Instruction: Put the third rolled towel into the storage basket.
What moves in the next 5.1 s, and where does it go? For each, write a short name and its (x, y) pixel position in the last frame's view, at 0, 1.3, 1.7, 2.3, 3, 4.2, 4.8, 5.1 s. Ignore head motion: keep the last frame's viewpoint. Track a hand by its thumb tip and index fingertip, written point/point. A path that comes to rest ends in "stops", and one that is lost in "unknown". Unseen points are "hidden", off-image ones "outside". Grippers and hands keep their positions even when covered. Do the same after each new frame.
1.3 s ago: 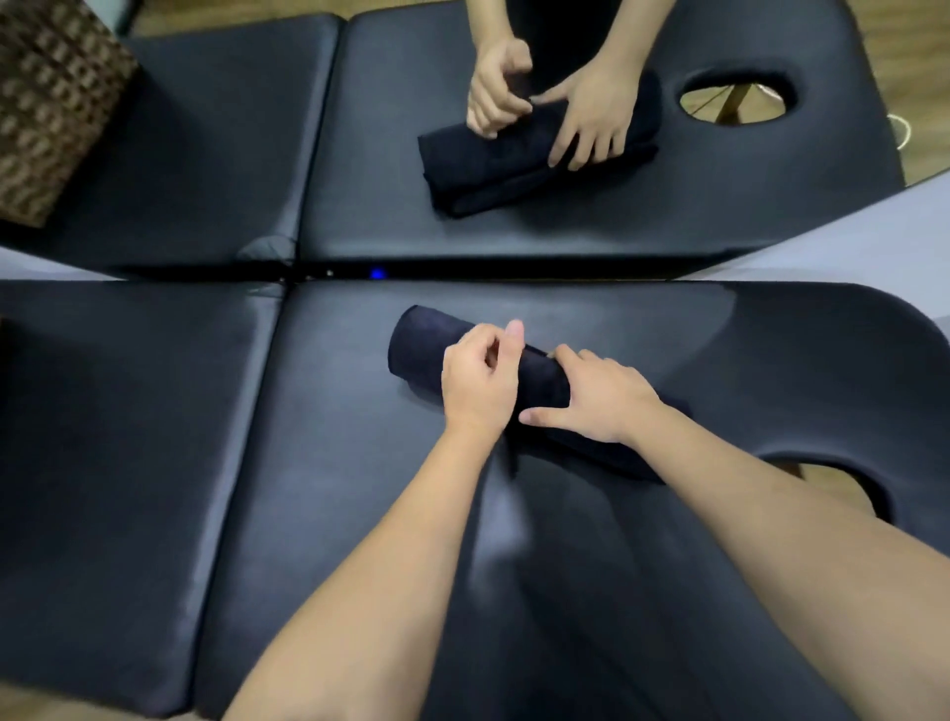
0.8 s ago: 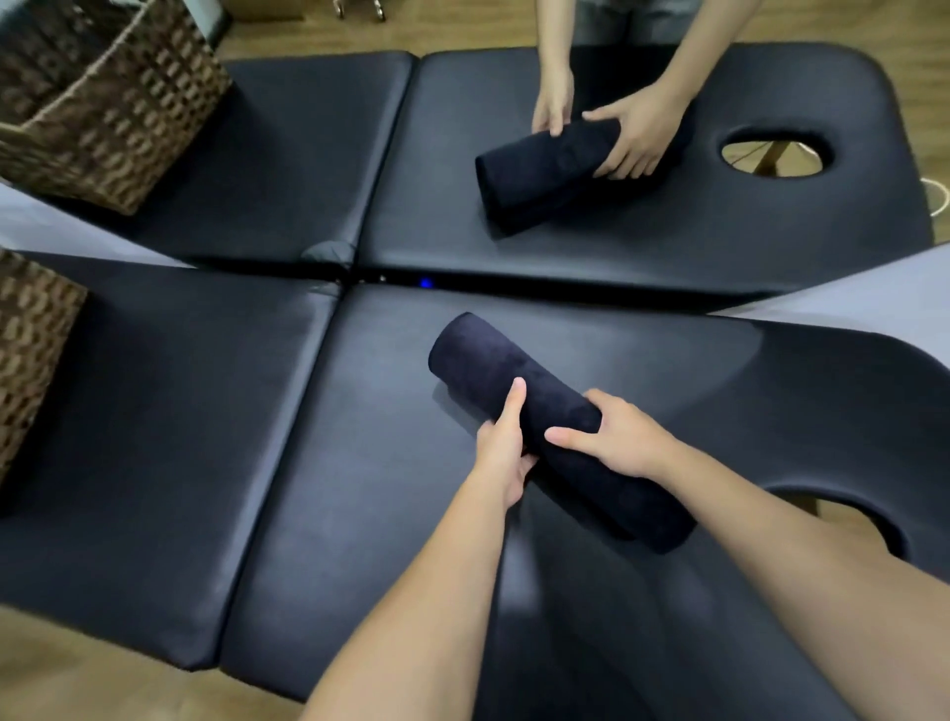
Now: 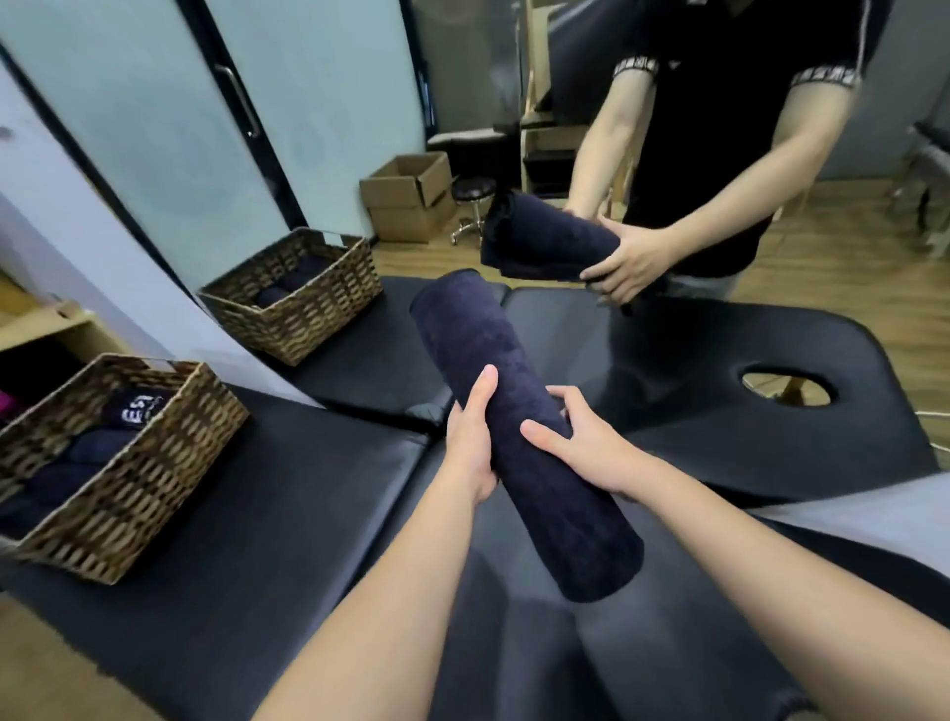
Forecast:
rolled dark navy towel: (522, 431) outside outside outside outside outside (21, 512) (22, 516)
left hand: (502, 367)/(509, 379) outside outside outside outside outside outside (8, 475)/(9, 481)
right hand: (518, 418)/(533, 390) outside outside outside outside outside/(19, 486) outside/(38, 499) outside/(63, 502)

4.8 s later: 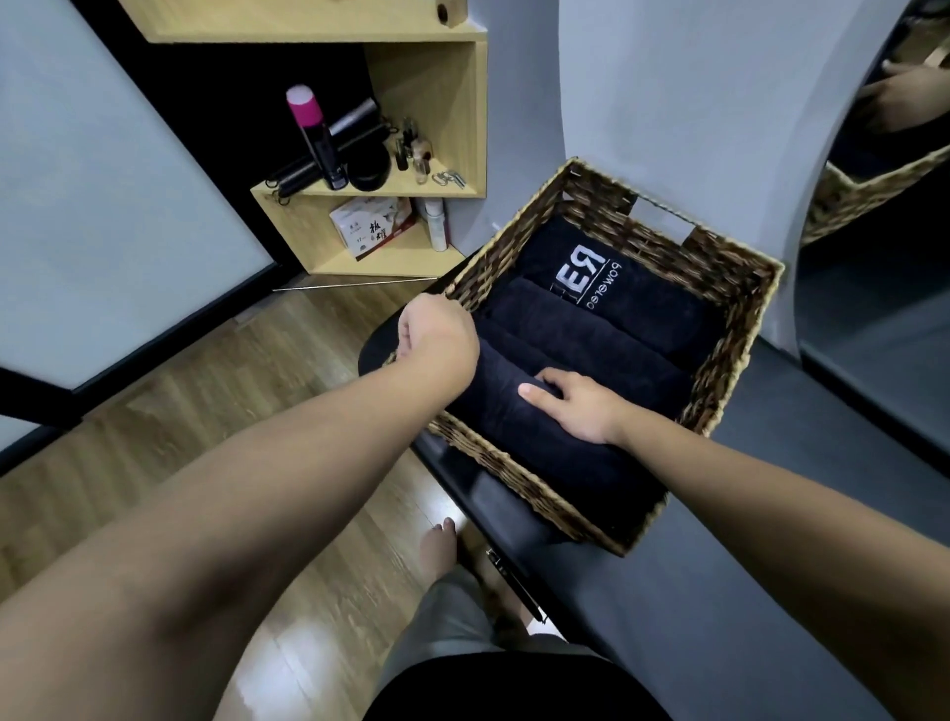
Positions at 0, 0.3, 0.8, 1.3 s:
left hand: (431, 348)/(425, 351) (514, 356)/(478, 342) (507, 351)/(480, 354) (514, 361)/(487, 361)
right hand: (519, 384)/(530, 402) (531, 402)/(556, 418) (544, 411)/(566, 423) (544, 415)/(565, 431)

